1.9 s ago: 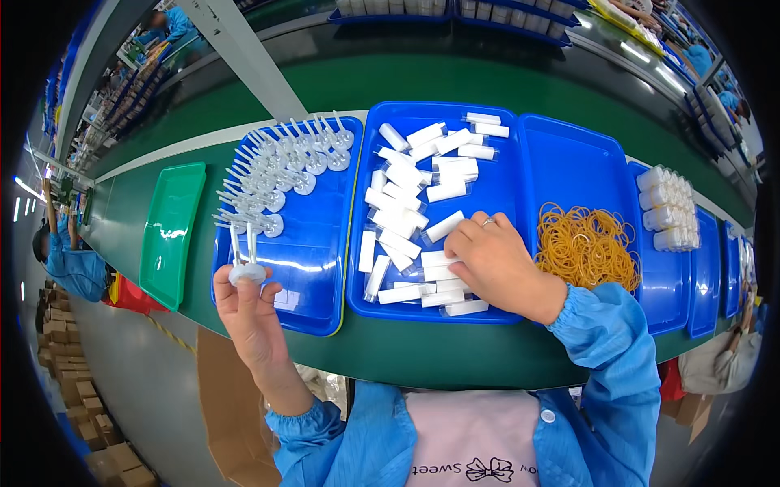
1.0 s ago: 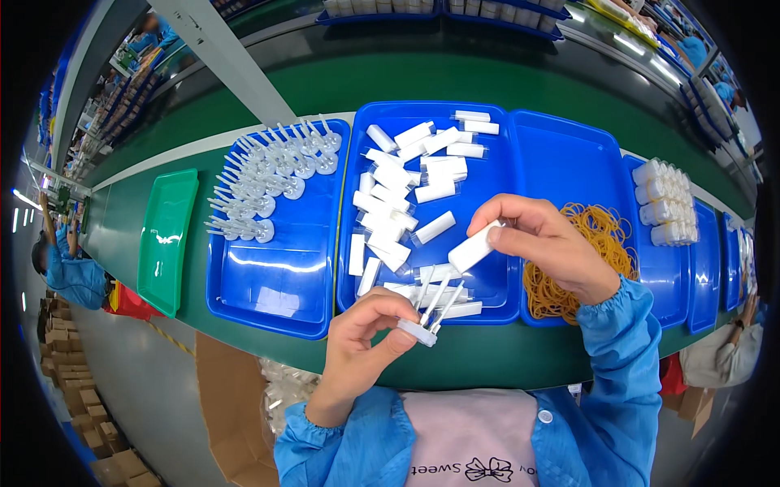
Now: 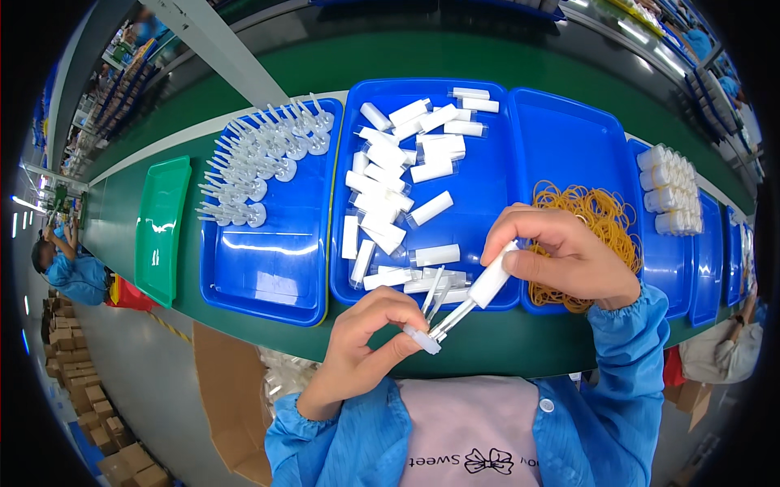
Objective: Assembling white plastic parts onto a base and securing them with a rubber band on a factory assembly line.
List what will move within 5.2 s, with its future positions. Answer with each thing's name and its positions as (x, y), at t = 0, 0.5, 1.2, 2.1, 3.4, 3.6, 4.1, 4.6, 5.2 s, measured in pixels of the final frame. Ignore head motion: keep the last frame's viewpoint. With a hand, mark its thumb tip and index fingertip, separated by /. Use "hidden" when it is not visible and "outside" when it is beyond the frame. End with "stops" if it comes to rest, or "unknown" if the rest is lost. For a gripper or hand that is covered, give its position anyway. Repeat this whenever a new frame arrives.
white pronged plastic base: (423, 337) (434, 332) (397, 309) (419, 306) (418, 304) (419, 306) (423, 314) (427, 314) (346, 269)
white rectangular plastic part: (492, 276) (461, 309) (416, 280) (450, 286) (420, 263) (420, 266) (424, 272) hidden hidden
white rectangular plastic part: (430, 208) (430, 208) (454, 195) (437, 269) (444, 268) (443, 272) (447, 279) (450, 286) (372, 240)
white rectangular plastic part: (436, 254) (436, 254) (436, 254) hidden (450, 197) (447, 206) (453, 218) (441, 263) (356, 232)
left hand: (424, 338)/(424, 324) (429, 332)/(422, 314) (393, 313)/(394, 298) (412, 296)/(400, 268) (412, 305)/(418, 291) (409, 305)/(421, 290) (414, 315)/(426, 299) (413, 315)/(420, 299) (345, 274)/(333, 255)
right hand: (506, 263)/(492, 261) (476, 304)/(460, 297) (445, 208)/(444, 184) (435, 260)/(432, 234) (459, 182)/(446, 160) (454, 193)/(443, 168) (457, 203)/(447, 177) (446, 248)/(438, 221) (442, 286)/(437, 271)

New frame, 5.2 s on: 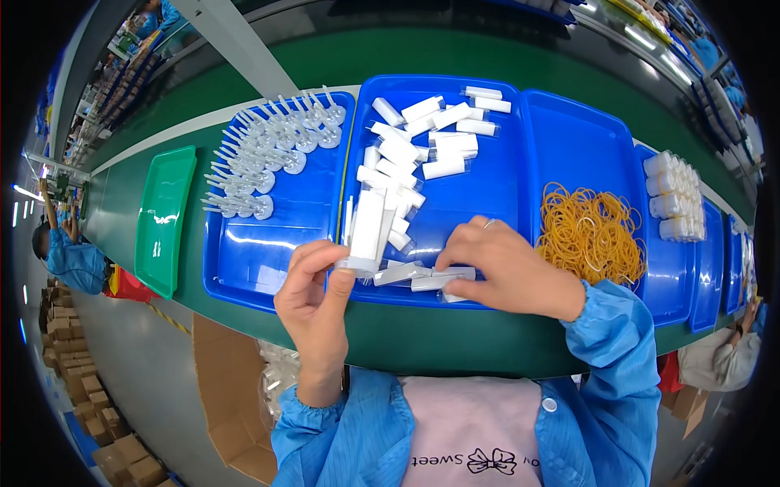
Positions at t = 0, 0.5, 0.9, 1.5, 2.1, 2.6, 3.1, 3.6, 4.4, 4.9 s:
white pronged plastic base: (357, 264) (377, 275) (439, 313) (446, 320) (466, 341) (439, 352) (436, 355) (433, 352) (485, 328) (462, 290)
white rectangular plastic part: (367, 226) (394, 240) (462, 278) (472, 290) hidden hidden hidden hidden hidden hidden
white rectangular plastic part: (436, 281) (452, 206) (474, 219) (481, 239) (466, 309) (436, 317) (435, 318) (432, 314) (491, 319) (467, 282)
yellow rubber band: hidden hidden hidden hidden hidden hidden hidden (553, 223) (519, 273) (507, 262)
left hand: (356, 269)/(344, 249) (373, 276)/(369, 258) (426, 315)/(441, 302) (432, 329)/(454, 318) (481, 360)/(462, 262) (445, 334)/(461, 305) (448, 333)/(453, 306) (445, 326)/(449, 303) (519, 339)/(509, 255) (503, 293)/(479, 233)
right hand: (452, 284)/(446, 268) (471, 200)/(463, 201) (489, 181)/(475, 196) (485, 201)/(479, 217) (472, 331)/(471, 315) (565, 223)/(563, 214) (562, 221)/(558, 216) (563, 224)/(564, 223) (538, 278)/(544, 271) (530, 268)/(534, 263)

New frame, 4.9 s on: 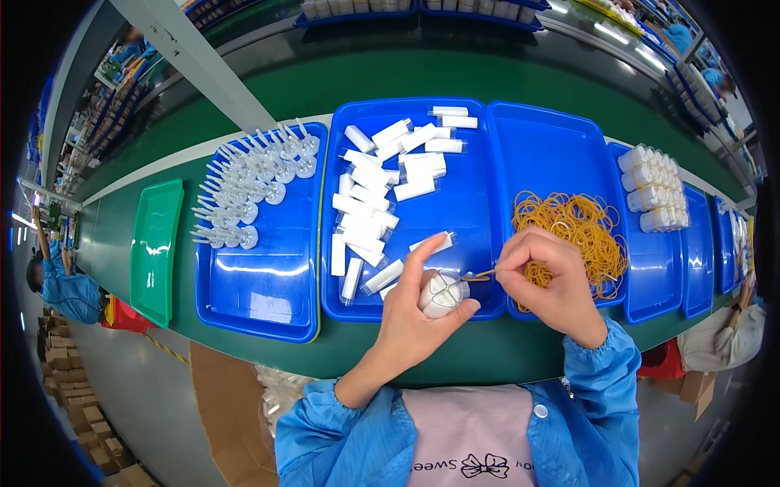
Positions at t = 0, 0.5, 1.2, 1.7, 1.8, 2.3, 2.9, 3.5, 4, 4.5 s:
white pronged plastic base: (436, 304) (458, 364) (405, 329) (453, 339) (464, 336) (650, 228) (636, 222) stops
white pronged plastic base: hidden hidden hidden hidden hidden hidden (217, 235) (311, 303) (402, 336) (420, 345)
white rectangular plastic part: (440, 296) (461, 358) (383, 307) (451, 338) (463, 337) (662, 228) (648, 219) hidden hidden hidden
white rectangular plastic part: (430, 245) (430, 245) (430, 245) (430, 245) (430, 245) (430, 245) (430, 245) (432, 245) (490, 241) (481, 277)
yellow rubber band: (479, 274) (507, 304) (461, 331) (450, 350) hidden hidden hidden hidden hidden hidden
left hand: (479, 304)/(451, 248) (482, 391)/(488, 349) (350, 314)/(397, 284) (452, 325)/(434, 252) (460, 322)/(445, 255) (257, 254)/(251, 244) (229, 240)/(217, 233) (311, 309)/(299, 294) (398, 339)/(400, 322) (418, 344)/(418, 333)
right hand: (502, 277)/(505, 272) (527, 261)/(519, 260) (546, 368)/(533, 361) (454, 355)/(434, 308) (456, 354)/(445, 318) (666, 244)/(679, 221) (650, 222)/(660, 204) (457, 249)/(444, 229) (512, 227)/(494, 227) (493, 258)/(479, 261)

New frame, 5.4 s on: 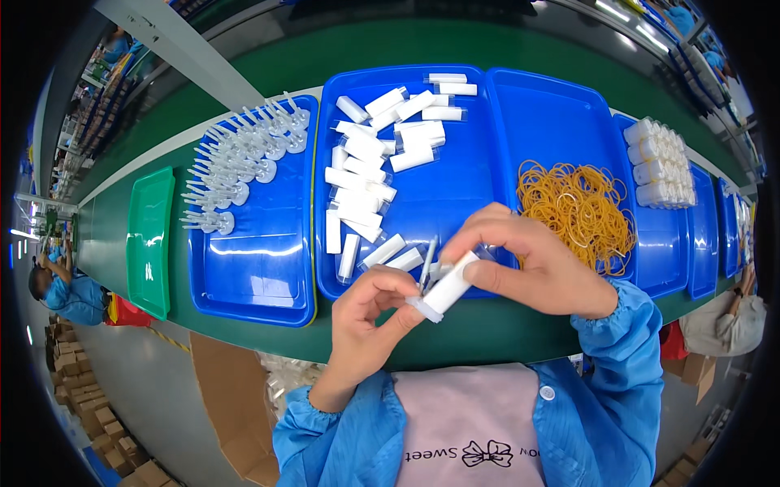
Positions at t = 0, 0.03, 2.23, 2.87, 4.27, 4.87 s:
white pronged plastic base: (425, 308) (423, 304) (439, 326) (338, 278) (409, 318) (324, 300)
white rectangular plastic part: (450, 284) (448, 277) (459, 302) hidden hidden hidden
white rectangular plastic part: hidden hidden (471, 254) (340, 240) hidden hidden
white rectangular plastic part: (405, 262) (405, 262) (405, 262) (405, 262) (432, 295) (333, 257)
left hand: (423, 310)/(412, 288) (420, 307)/(409, 287) (423, 331)/(442, 318) (337, 286)/(325, 266) (401, 311)/(394, 291) (320, 304)/(314, 290)
right hand: (471, 269)/(456, 256) (469, 264)/(454, 247) (483, 226)/(476, 217) (419, 261)/(407, 246) (425, 293)/(415, 286) (390, 251)/(372, 232)

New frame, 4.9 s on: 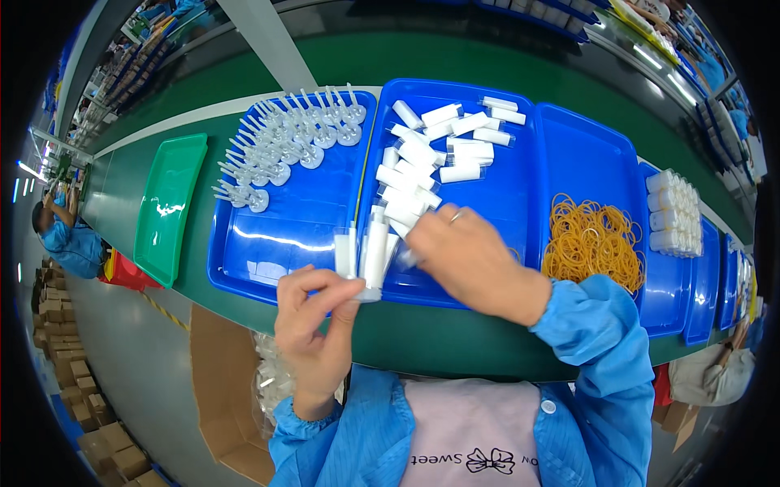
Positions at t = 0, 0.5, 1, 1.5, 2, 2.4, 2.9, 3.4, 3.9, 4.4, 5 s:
white pronged plastic base: (363, 293) (449, 315) (454, 310) (464, 310) (426, 320) (441, 303) (464, 271) (449, 273) (431, 335) (509, 321) (672, 285)
white rectangular plastic part: (375, 253) (468, 275) (473, 276) (492, 267) hidden hidden hidden hidden hidden hidden hidden
white rectangular plastic part: (411, 257) (476, 196) (478, 223) (473, 276) (404, 290) (443, 294) (467, 267) (455, 263) (408, 294) (504, 315) (674, 286)
yellow rubber band: hidden (510, 258) (510, 258) (510, 258) (510, 258) (484, 255) (483, 265) (468, 307) (481, 337) hidden hidden
left hand: (357, 297)/(356, 282) (429, 323)/(456, 307) (430, 320)/(462, 307) (455, 320)/(416, 249) (418, 304)/(439, 251) (483, 320)/(458, 240) (491, 291)/(473, 268) (486, 282)/(469, 264) (389, 291)/(424, 278) (490, 331)/(457, 226) (337, 238)/(337, 214)
right hand: (427, 257)/(414, 236) (465, 189)/(458, 144) (478, 204)/(463, 185) (467, 271)/(457, 238) (514, 244)/(517, 230) (498, 253)/(496, 246) (470, 319)/(438, 310) (455, 364)/(401, 355) (560, 366)/(524, 330) (492, 346)/(471, 281) (655, 302)/(673, 277)

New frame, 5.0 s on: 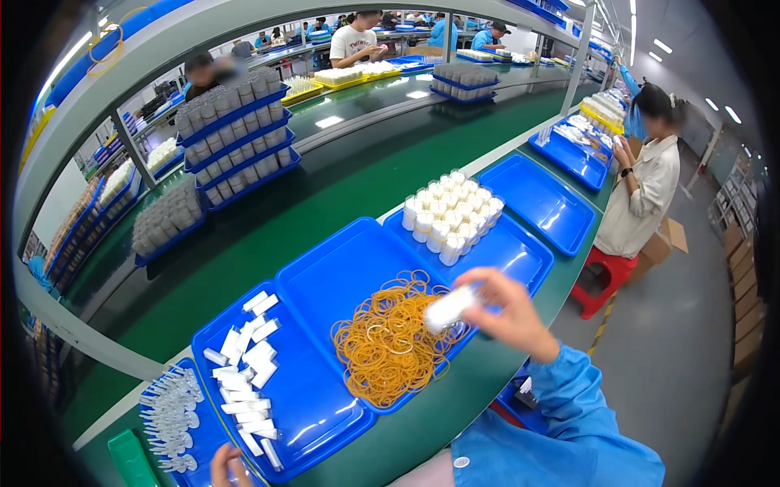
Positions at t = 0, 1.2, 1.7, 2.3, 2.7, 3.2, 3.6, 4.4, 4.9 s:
white pronged plastic base: (436, 318) (506, 230) (506, 231) (502, 230) (491, 242) (467, 267) stops
white pronged plastic base: hidden hidden (183, 472) (175, 485) (197, 483) outside outside (304, 459) (315, 463)
white rectangular plastic part: (451, 307) (510, 221) (510, 222) (506, 221) (495, 234) (471, 260) stops
white rectangular plastic part: hidden hidden hidden hidden hidden hidden (289, 385) (301, 406) (323, 417)
left hand: (235, 457)/(224, 443) (186, 459)/(172, 455) (185, 475)/(175, 474) outside/(170, 484) outside/(190, 486) outside outside (301, 460)/(299, 451) (316, 464)/(308, 455)
right hand: (469, 316)/(466, 284) (508, 224)/(516, 203) (530, 222)/(518, 211) (527, 220)/(516, 209) (413, 275)/(393, 258) (285, 435)/(251, 422) (315, 408)/(300, 396) (309, 404)/(298, 398) (329, 410)/(315, 410)

